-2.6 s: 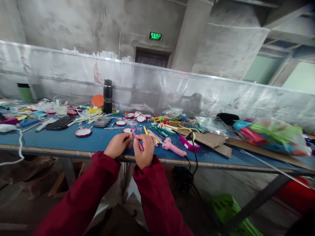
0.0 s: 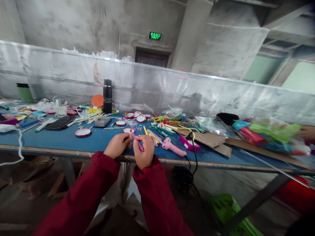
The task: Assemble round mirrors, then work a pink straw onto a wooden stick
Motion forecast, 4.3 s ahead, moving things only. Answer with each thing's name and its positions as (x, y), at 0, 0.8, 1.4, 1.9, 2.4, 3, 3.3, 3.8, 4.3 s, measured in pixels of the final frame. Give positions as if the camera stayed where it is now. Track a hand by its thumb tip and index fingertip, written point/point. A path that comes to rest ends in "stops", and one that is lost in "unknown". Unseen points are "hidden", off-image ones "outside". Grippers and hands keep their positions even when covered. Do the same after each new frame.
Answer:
pink pen-shaped craft knife: (138, 142) (137, 142) (147, 147) (141, 149) (141, 150) (155, 139) (151, 139) (145, 139) (144, 140)
left hand: (134, 138)/(130, 144) (133, 138)/(131, 143) (135, 139)/(133, 141) (133, 139)/(131, 144) (133, 139)/(132, 141) (134, 139)/(132, 142) (134, 139)/(132, 142) (134, 139)/(132, 142) (133, 139)/(135, 139)
right hand: (137, 140)/(136, 140) (136, 140)/(135, 139) (144, 147)/(142, 142) (138, 149)/(136, 143) (138, 149)/(137, 144) (152, 136)/(151, 133) (147, 133)/(146, 136) (143, 136)/(142, 136) (143, 136)/(143, 139)

